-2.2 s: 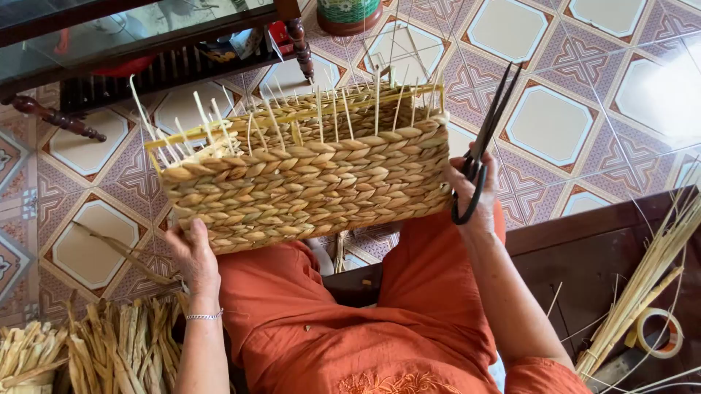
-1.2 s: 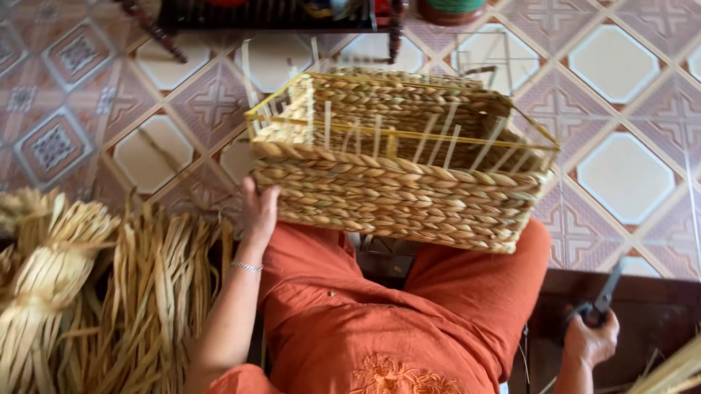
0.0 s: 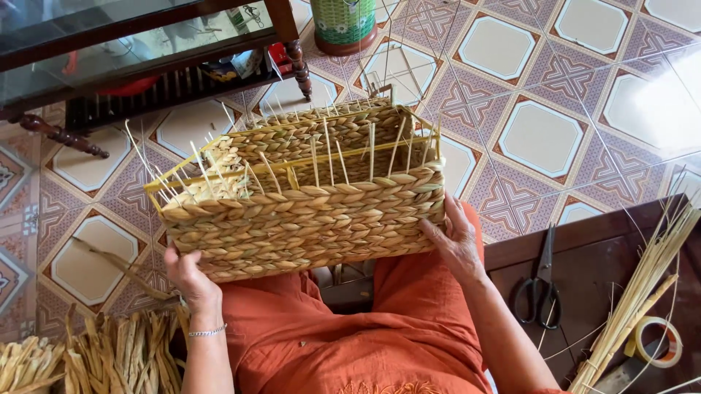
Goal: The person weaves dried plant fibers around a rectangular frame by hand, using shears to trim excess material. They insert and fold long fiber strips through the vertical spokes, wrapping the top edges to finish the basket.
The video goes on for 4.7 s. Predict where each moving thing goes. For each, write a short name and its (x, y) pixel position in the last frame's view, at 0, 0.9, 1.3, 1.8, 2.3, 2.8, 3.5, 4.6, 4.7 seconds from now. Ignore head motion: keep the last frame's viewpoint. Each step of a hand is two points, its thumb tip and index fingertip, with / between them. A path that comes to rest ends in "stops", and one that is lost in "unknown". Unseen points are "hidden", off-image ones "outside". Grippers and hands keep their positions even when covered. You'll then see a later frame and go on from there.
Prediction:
woven rectangular basket: (305, 199) (412, 187) (378, 178) (375, 193) (358, 205) (339, 205) (334, 217) (324, 222) (324, 221)
black shears: (542, 282) (542, 282) (542, 282) (542, 282) (542, 282) (542, 282) (530, 268) (447, 249) (446, 247)
left hand: (195, 254)/(182, 235) (274, 167)/(289, 163) (257, 173)/(279, 168) (272, 246)/(253, 197) (260, 247)/(254, 197) (236, 250)/(237, 222) (356, 251)/(344, 235) (357, 220)/(351, 221) (358, 222)/(353, 223)
right hand: (423, 221)/(434, 187) (325, 296)/(316, 283) (276, 282)/(261, 261) (320, 310)/(306, 294) (477, 210)/(477, 189) (489, 217)/(465, 201) (521, 287)/(541, 275) (457, 265)/(460, 227) (455, 258)/(455, 222)

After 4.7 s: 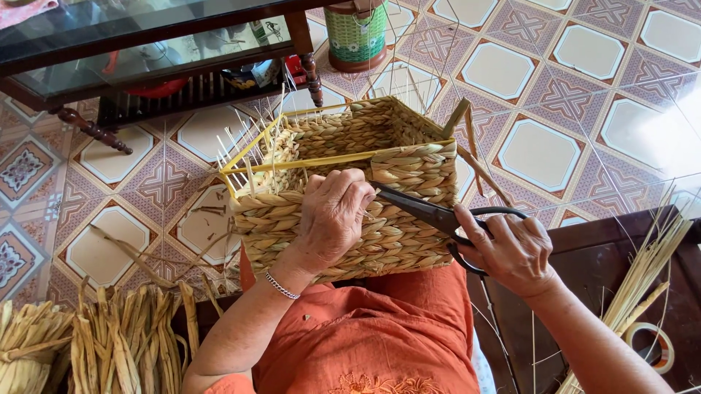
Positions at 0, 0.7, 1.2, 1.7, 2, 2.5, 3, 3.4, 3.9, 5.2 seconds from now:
black shears: (449, 221) (458, 224) (424, 224) (441, 223) (428, 227) (402, 228) (488, 235) (556, 291) (552, 322) (525, 299)
left hand: (374, 194)/(370, 192) (365, 221)/(372, 206) (354, 200)/(351, 193) (309, 239)/(313, 239) (299, 200)/(295, 188) (296, 177)/(294, 174) (307, 205)/(311, 188) (321, 206)/(318, 195) (320, 203)/(331, 183) (321, 207)/(316, 188)
right hand: (457, 240)/(458, 204) (473, 242)/(471, 207) (435, 243)/(430, 205) (457, 246)/(454, 208) (452, 248)/(442, 210) (430, 253)/(415, 208) (484, 254)/(485, 223) (547, 317)/(542, 301) (542, 338)/(565, 319) (360, 216)/(344, 195)

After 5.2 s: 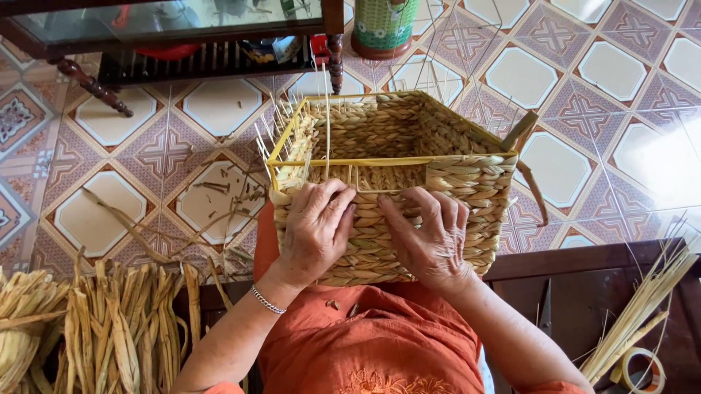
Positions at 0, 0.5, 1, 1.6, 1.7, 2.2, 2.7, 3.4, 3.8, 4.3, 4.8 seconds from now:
woven rectangular basket: (389, 192) (380, 189) (391, 188) (389, 193) (379, 192) (375, 186) (368, 184) (374, 184) (381, 195) (409, 191) (413, 190)
long dried fiber strip: hidden hidden hidden hidden hidden hidden (129, 320) (166, 321) (299, 288) (503, 287) (490, 274)
left hand: (353, 206)/(353, 186) (356, 209)/(358, 190) (289, 196)/(277, 184) (319, 170)/(321, 171) (324, 165)/(327, 165) (147, 278)/(149, 268) (120, 304)/(123, 309) (156, 287)/(160, 285) (300, 282)/(305, 282) (360, 187)/(377, 172) (368, 167)/(373, 153)
right hand: (394, 219)/(383, 197) (409, 217)/(411, 189) (381, 203)/(381, 177) (399, 182)/(399, 195) (405, 177)/(400, 192) (426, 175)/(426, 177) (421, 180)/(422, 189) (420, 178)/(417, 184) (323, 282)/(303, 258) (465, 176)/(463, 158) (415, 166)/(411, 153)

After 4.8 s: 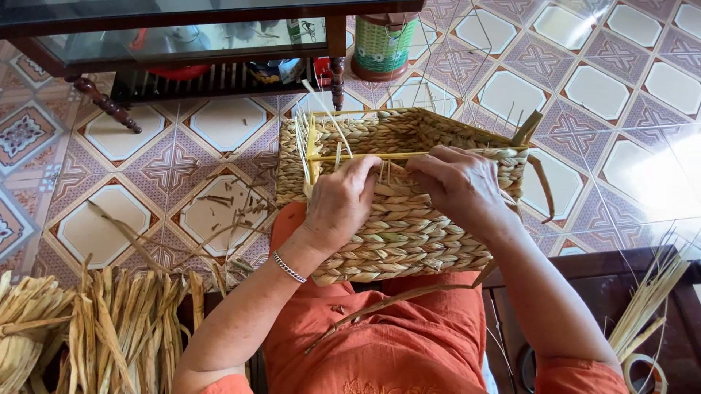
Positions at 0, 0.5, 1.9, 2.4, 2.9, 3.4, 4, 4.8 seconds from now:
long dried fiber strip: (482, 274) (478, 283) (406, 179) (386, 195) (351, 190) (352, 188) (342, 187) (355, 202)
left hand: (371, 176)/(376, 163) (365, 188)/(367, 175) (239, 220)/(238, 201) (382, 243)/(385, 209) (331, 197)/(335, 186) (351, 189)/(354, 178) (334, 217)/(352, 203) (322, 271)/(311, 211)
right hand: (414, 175)/(411, 163) (403, 170)/(416, 168) (412, 169)/(420, 163) (382, 240)/(384, 234) (377, 193)/(368, 170) (376, 183)/(375, 176) (362, 185)/(367, 188) (363, 188)/(365, 184)

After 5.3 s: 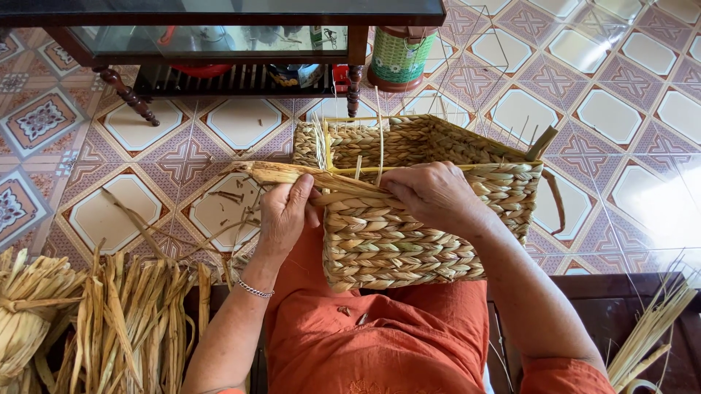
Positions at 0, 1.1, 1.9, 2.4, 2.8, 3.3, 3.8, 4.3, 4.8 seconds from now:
long dried fiber strip: (350, 188) (352, 187) (354, 185) (347, 187) (351, 184) (364, 179) (359, 200) (371, 193) (374, 191)
left hand: (308, 179)/(317, 199) (306, 174)/(317, 192) (301, 178)/(312, 184) (310, 188)/(320, 168) (350, 195)/(347, 193) (363, 210)/(359, 211) (344, 218)/(344, 191) (333, 193)/(333, 188) (334, 195)/(327, 194)
right hand: (390, 184)/(383, 182) (406, 177)/(395, 170) (417, 183)/(410, 172) (372, 196)/(364, 173) (370, 187)/(372, 178) (378, 177)/(380, 173) (360, 194)/(365, 193) (431, 161)/(424, 154) (433, 169)/(427, 161)

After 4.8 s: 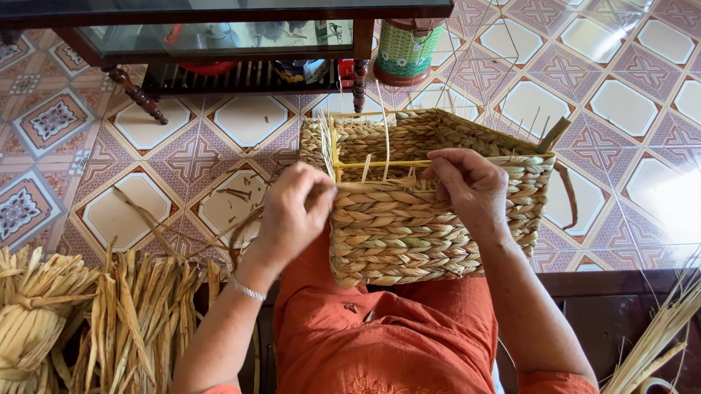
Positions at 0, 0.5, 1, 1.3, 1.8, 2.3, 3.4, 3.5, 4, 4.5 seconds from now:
long dried fiber strip: (378, 186) (361, 181) (412, 179) (395, 192) (397, 190) (473, 174) (513, 186) (514, 180) (537, 181) hidden
left hand: (338, 190)/(331, 189) (322, 181)/(323, 180) (374, 213)/(363, 192) (364, 162)/(352, 162) (453, 133)/(429, 109) (396, 187)/(401, 172) (393, 185)/(401, 175) (397, 189)/(407, 174) (401, 184)/(398, 173) (354, 225)/(334, 200)
right hand: (438, 163)/(432, 155) (377, 186)/(373, 170) (423, 184)/(426, 165) (407, 213)/(392, 202) (411, 166)/(416, 157) (479, 168)/(489, 165) (539, 176)/(543, 184) (548, 171)/(550, 180) (628, 179)/(620, 184) unknown

